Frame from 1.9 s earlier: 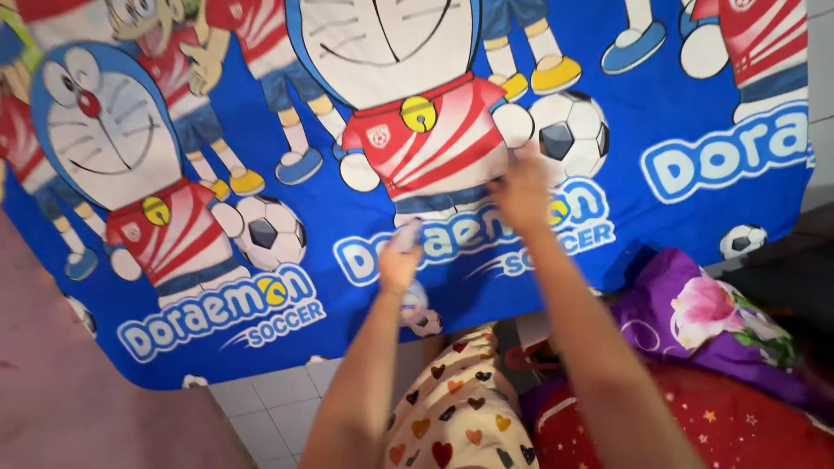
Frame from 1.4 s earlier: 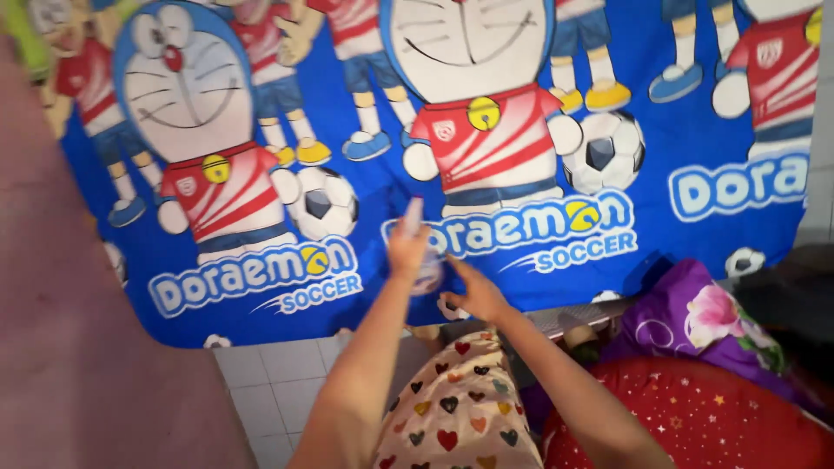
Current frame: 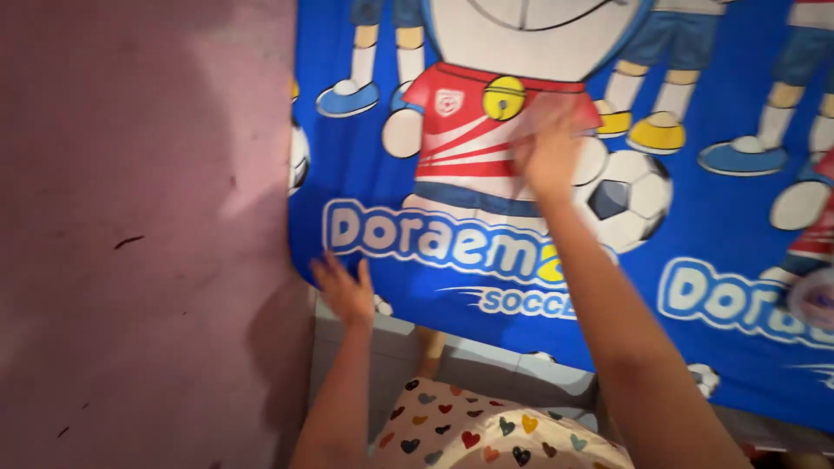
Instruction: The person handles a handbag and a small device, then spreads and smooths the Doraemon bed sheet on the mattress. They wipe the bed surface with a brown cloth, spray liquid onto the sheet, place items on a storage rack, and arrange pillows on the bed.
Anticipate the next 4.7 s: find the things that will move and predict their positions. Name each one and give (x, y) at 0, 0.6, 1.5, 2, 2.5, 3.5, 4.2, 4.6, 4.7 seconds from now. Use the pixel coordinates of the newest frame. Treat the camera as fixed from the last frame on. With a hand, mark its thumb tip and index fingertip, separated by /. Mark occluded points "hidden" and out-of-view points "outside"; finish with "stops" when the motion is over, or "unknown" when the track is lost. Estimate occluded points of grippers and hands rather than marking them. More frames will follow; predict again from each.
clear spray bottle with purple nozzle: (816, 293) (816, 293) (816, 293) (816, 293) (816, 293) outside hidden hidden hidden
left hand: (364, 258)/(321, 248) (313, 287)/(300, 287) (481, 330)/(484, 310) (503, 361)/(516, 352) (507, 358)/(505, 356) (640, 384)/(626, 375) (647, 436)/(617, 407) unknown
right hand: (521, 139)/(538, 99) (400, 278)/(385, 269) (582, 380)/(579, 352) (569, 385)/(566, 378) (572, 380)/(572, 377) outside unknown

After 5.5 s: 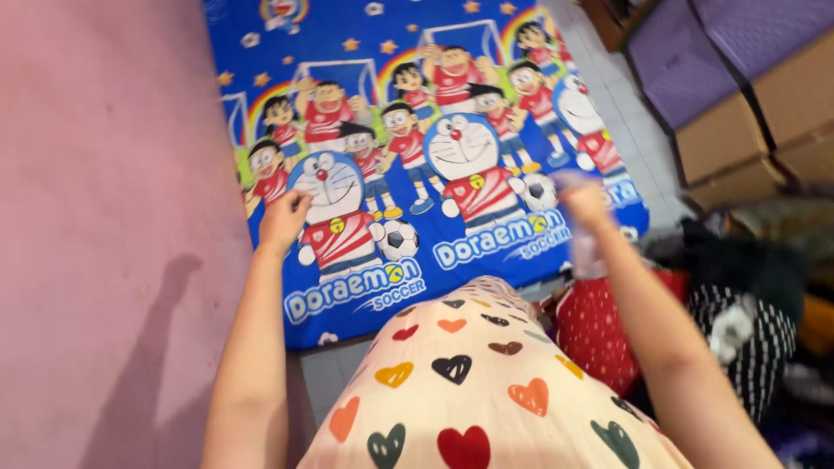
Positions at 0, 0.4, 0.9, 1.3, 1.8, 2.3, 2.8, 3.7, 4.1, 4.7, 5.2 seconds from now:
clear spray bottle with purple nozzle: (581, 232) (526, 321) (643, 443) (674, 464) (604, 405) (597, 388) (562, 452) outside (572, 449) (609, 450) outside
black furry polka-dot bolster: (736, 326) (736, 326) (736, 326) (736, 326) (656, 322) (559, 163) (584, 187) stops
red U-shaped neck pillow: (606, 328) (606, 328) (606, 328) (606, 328) (606, 328) (606, 328) (619, 366) (625, 265) (546, 185) (537, 197) (537, 197)
left hand: (314, 193)/(313, 191) (399, 208)/(401, 206) (600, 318)/(598, 317) (659, 381)/(651, 363) (632, 330)/(615, 328) (529, 195)/(518, 189) (576, 358)/(595, 351) (610, 229)/(598, 228) (564, 171)/(560, 169) (638, 365)/(634, 362) (703, 384)/(698, 385)
right hand: (552, 196)/(546, 186) (520, 290)/(532, 270) (684, 414)/(696, 420) (716, 427)/(710, 434) (636, 383)/(636, 375) (607, 372)/(618, 375) (579, 445)/(592, 448) (582, 461)/(590, 460) (585, 427)/(590, 427) (611, 432)/(627, 433) outside

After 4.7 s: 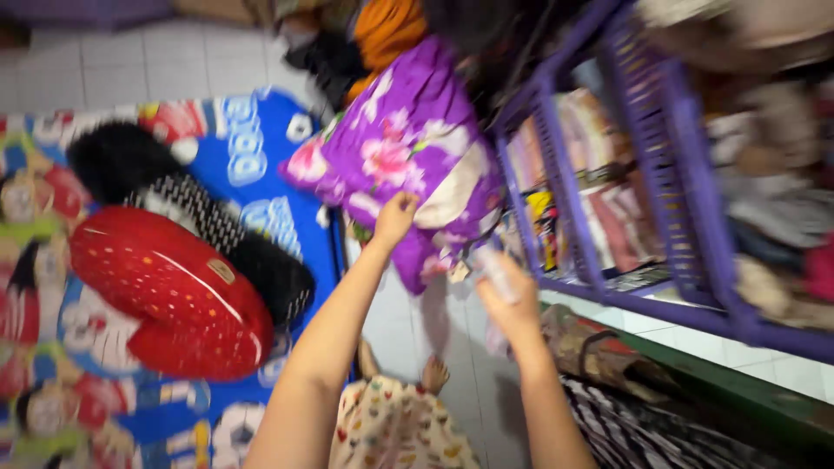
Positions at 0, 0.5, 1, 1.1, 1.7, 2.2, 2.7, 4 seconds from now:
clear spray bottle with purple nozzle: (498, 297) (564, 272) outside outside outside outside hidden hidden
purple floral pillow with butterfly: (410, 159) (410, 159) (410, 159) (410, 159) (410, 159) (410, 159) (410, 159) (478, 188)
purple floral pillow: (308, 165) (308, 165) (308, 165) (308, 165) (308, 165) (308, 165) (308, 165) (386, 153)
left hand: (422, 192)/(421, 190) (439, 164)/(442, 162) (289, 171)/(300, 173) (289, 152)/(301, 150) outside outside (390, 170)/(395, 173) (386, 188)/(397, 197)
right hand: (480, 284)/(484, 261) (533, 253)/(585, 202) unknown

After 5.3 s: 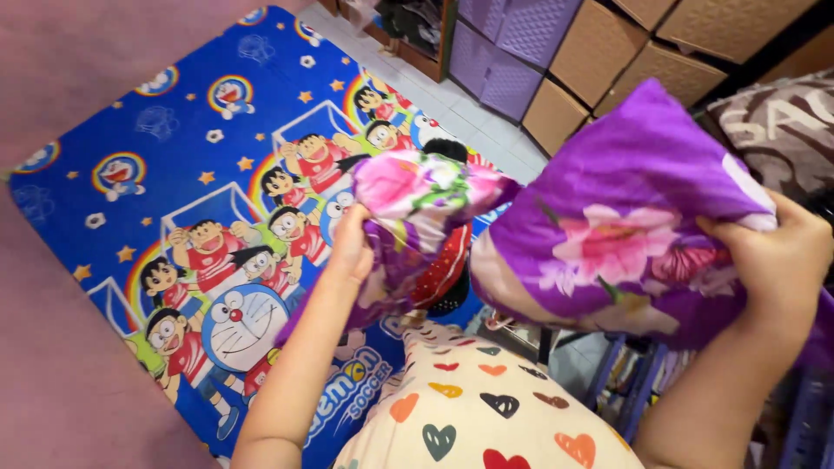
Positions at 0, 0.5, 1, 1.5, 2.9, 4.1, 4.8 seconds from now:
purple floral pillow with butterfly: (639, 234) (655, 217) (698, 145) (634, 114) outside outside outside
purple floral pillow: (404, 234) (415, 185) (461, 124) (466, 96) outside outside outside
left hand: (370, 207)/(378, 200) (344, 145)/(348, 138) (380, 102)/(385, 95) (410, 67)/(415, 71) (334, 26)/(339, 27) (322, 71)/(326, 67) (256, 47)/(261, 45)
right hand: (707, 226)/(736, 197) (686, 156)/(711, 129) (762, 89)/(787, 57) (657, 34)/(674, 13) outside outside outside

